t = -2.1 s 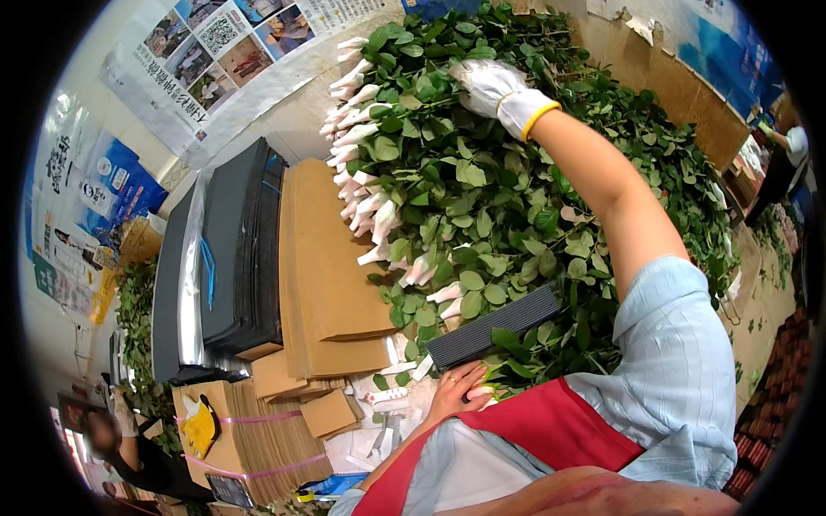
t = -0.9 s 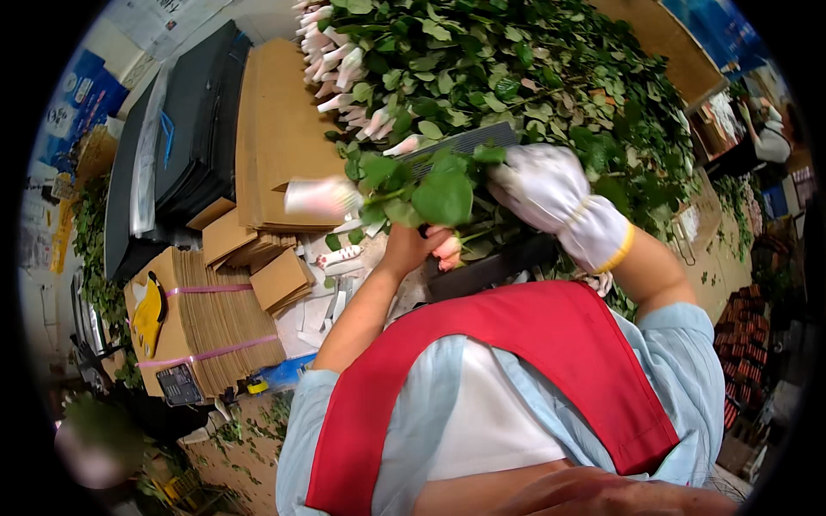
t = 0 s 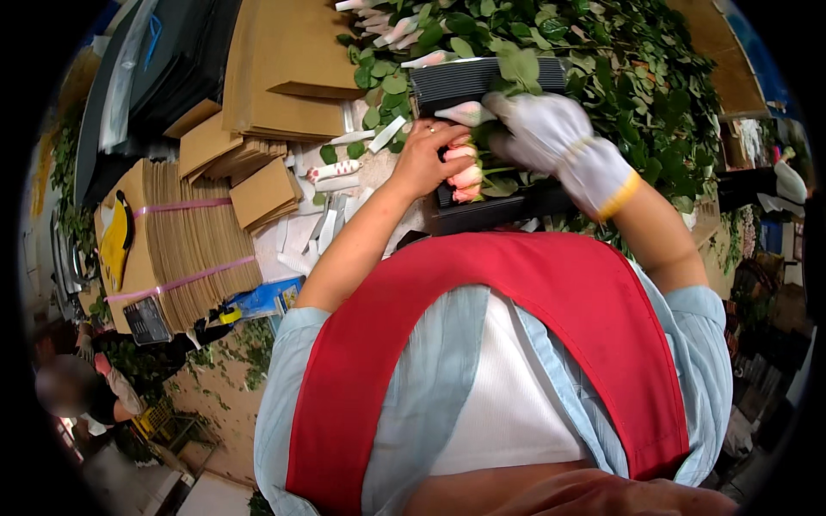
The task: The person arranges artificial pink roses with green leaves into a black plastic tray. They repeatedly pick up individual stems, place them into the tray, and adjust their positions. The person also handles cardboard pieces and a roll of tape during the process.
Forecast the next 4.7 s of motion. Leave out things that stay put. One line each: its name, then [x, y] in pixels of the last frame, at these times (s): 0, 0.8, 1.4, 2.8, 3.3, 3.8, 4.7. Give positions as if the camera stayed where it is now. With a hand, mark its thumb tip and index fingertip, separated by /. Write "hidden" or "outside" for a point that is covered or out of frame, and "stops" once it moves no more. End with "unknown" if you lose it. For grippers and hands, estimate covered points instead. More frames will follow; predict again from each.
pink rose with leafy stem: [493, 116] [558, 128] [562, 31] [475, 129] [485, 140] stops
pink rose with leafy stem: hidden hidden hidden hidden [477, 63] [533, 83] [478, 122]
white mesh bud sleeve: [460, 114] [489, 144] [440, 136] hidden hidden hidden hidden
left hand: [466, 162]/[467, 133] [468, 142]/[477, 136] [424, 161]/[430, 136] [476, 191]/[471, 152] [464, 166]/[471, 139] stops
right hand: [512, 131]/[515, 113] [582, 141]/[585, 129] [563, 58]/[564, 44] [491, 136]/[497, 126] [503, 51]/[507, 46] [523, 97]/[524, 84] [501, 127]/[497, 111]

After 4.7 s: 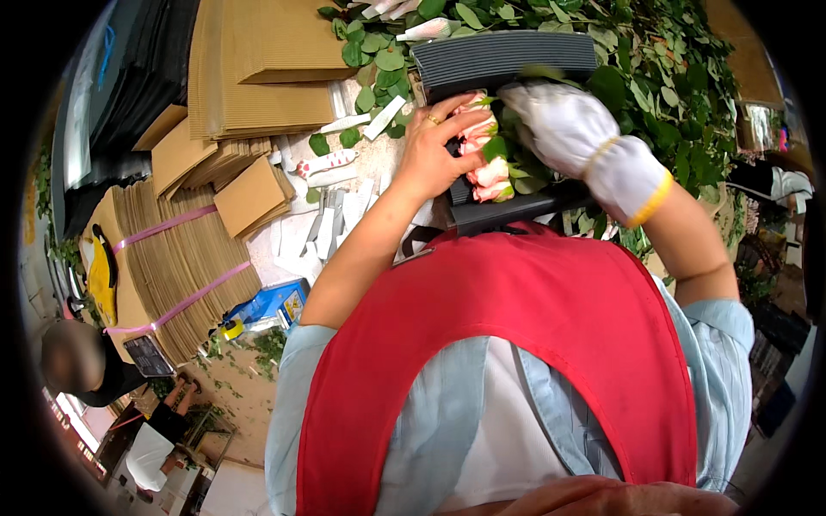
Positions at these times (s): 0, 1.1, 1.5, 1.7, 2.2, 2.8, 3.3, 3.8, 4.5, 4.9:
small brown cardboard piece: [249, 195] [249, 195] [249, 195] [249, 195] [249, 195] [443, 181] [496, 138] [496, 150] [490, 154] hidden
black corrugated flower wrapper: [508, 132] [508, 132] [508, 132] [508, 132] [508, 132] [508, 132] [508, 132] [530, 148] [538, 162] [506, 144]
left hand: [475, 158]/[484, 116] [468, 148]/[475, 109] [468, 179]/[464, 150] [493, 177]/[490, 135] [510, 174]/[491, 134] [491, 151]/[485, 119] [430, 147]/[427, 127] [481, 192]/[493, 133] [452, 163]/[482, 132] [481, 178]/[473, 89]
right hand: [520, 111]/[514, 92] [520, 130]/[522, 111] [513, 130]/[510, 115] [519, 144]/[517, 126] [406, 163]/[391, 158] [450, 170]/[435, 153] [517, 144]/[530, 139] [521, 113]/[516, 83] [516, 225]/[509, 207] [482, 126]/[485, 89]

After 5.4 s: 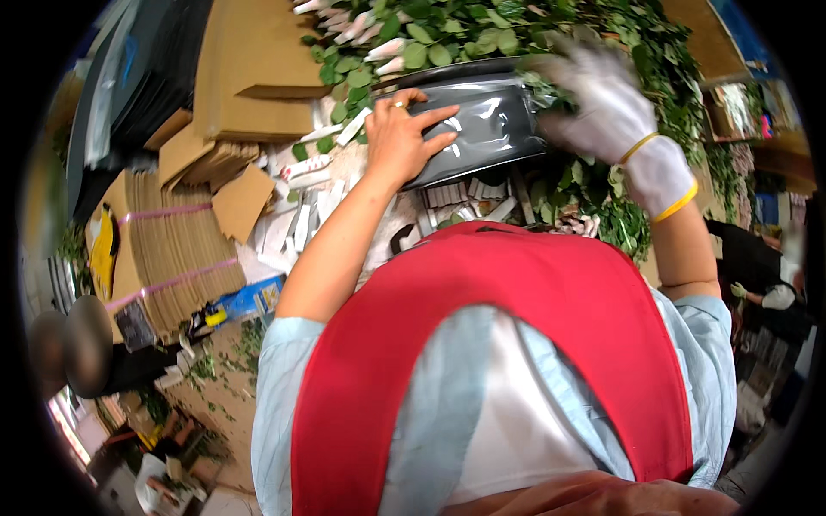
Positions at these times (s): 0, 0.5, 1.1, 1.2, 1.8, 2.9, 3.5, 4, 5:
black corrugated flower wrapper: [467, 129] [440, 133] [436, 130] [440, 128] [442, 126] [434, 137] [435, 131] [439, 132] [461, 128]
gray plier stapler: [307, 219] [307, 219] [313, 210] [312, 209] [377, 157] [395, 209] [381, 201] [360, 133] [413, 93]
white mesh bud sleeve: hidden hidden hidden hidden [371, 174] [400, 213] [390, 210] [376, 137] hidden
bunch of white mesh sleeves: [316, 213] [316, 213] [280, 255] [280, 255] hidden hidden hidden hidden hidden
left hand: [451, 139]/[452, 112] [388, 175]/[373, 149] [324, 228]/[301, 215] [323, 229]/[303, 221] [378, 207]/[373, 142] [388, 228]/[380, 193] [362, 207]/[375, 181] [352, 154]/[363, 124] [439, 116]/[447, 93]
right hand: [553, 111]/[538, 64] [420, 118]/[411, 96] [428, 113]/[420, 94] [427, 115]/[420, 95] [425, 125]/[411, 100] [424, 104]/[414, 89] [427, 103]/[416, 89] [431, 121]/[415, 100] [480, 77]/[462, 43]

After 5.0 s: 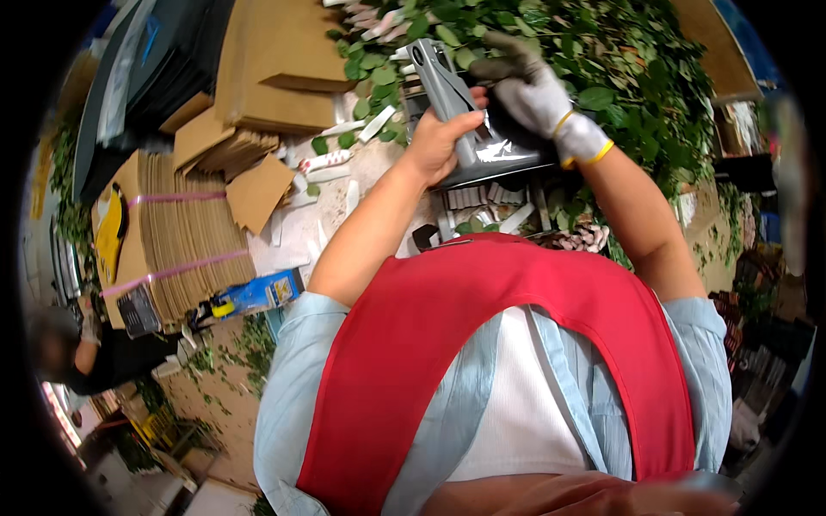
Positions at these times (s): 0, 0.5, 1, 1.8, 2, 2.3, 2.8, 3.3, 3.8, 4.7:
gray plier stapler: [444, 93] [573, 67] [575, 115] [388, 207] [338, 214] stops
left hand: [468, 117]/[474, 96] [516, 145]/[519, 97] [511, 142]/[513, 101] [336, 310]/[321, 295] [334, 310]/[322, 303] [315, 279]/[307, 270] [322, 264]/[329, 253] [515, 76]/[507, 82] [506, 21]/[501, 16] [293, 275]/[298, 262]
right hand: [508, 83]/[492, 48] [597, 113]/[562, 56] [593, 134]/[576, 105] [403, 217]/[409, 211] [380, 231]/[386, 222] [274, 289]/[288, 274] [437, 247]/[437, 245] [554, 166]/[555, 166] [545, 187]/[547, 186] [319, 278]/[336, 285]

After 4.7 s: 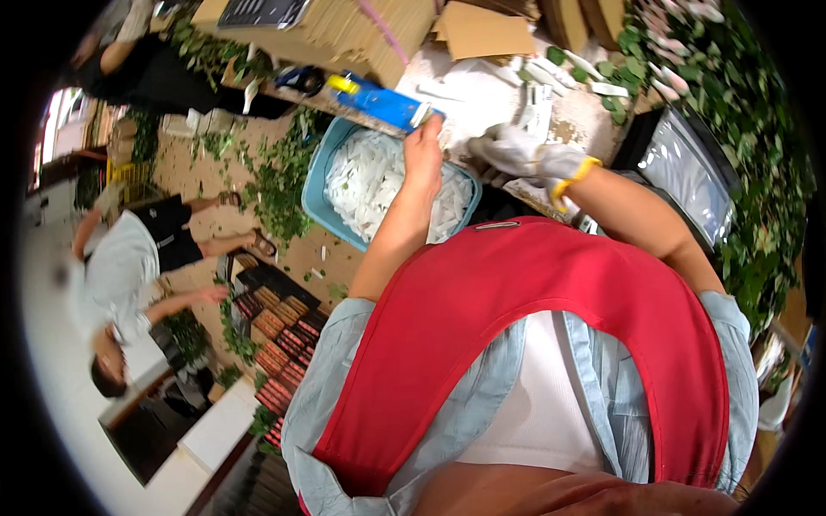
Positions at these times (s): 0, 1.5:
black corrugated flower wrapper: [680, 174] [721, 186]
left hand: [432, 120]/[437, 115] [631, 112]/[622, 128]
right hand: [466, 144]/[470, 163] [739, 223]/[748, 197]

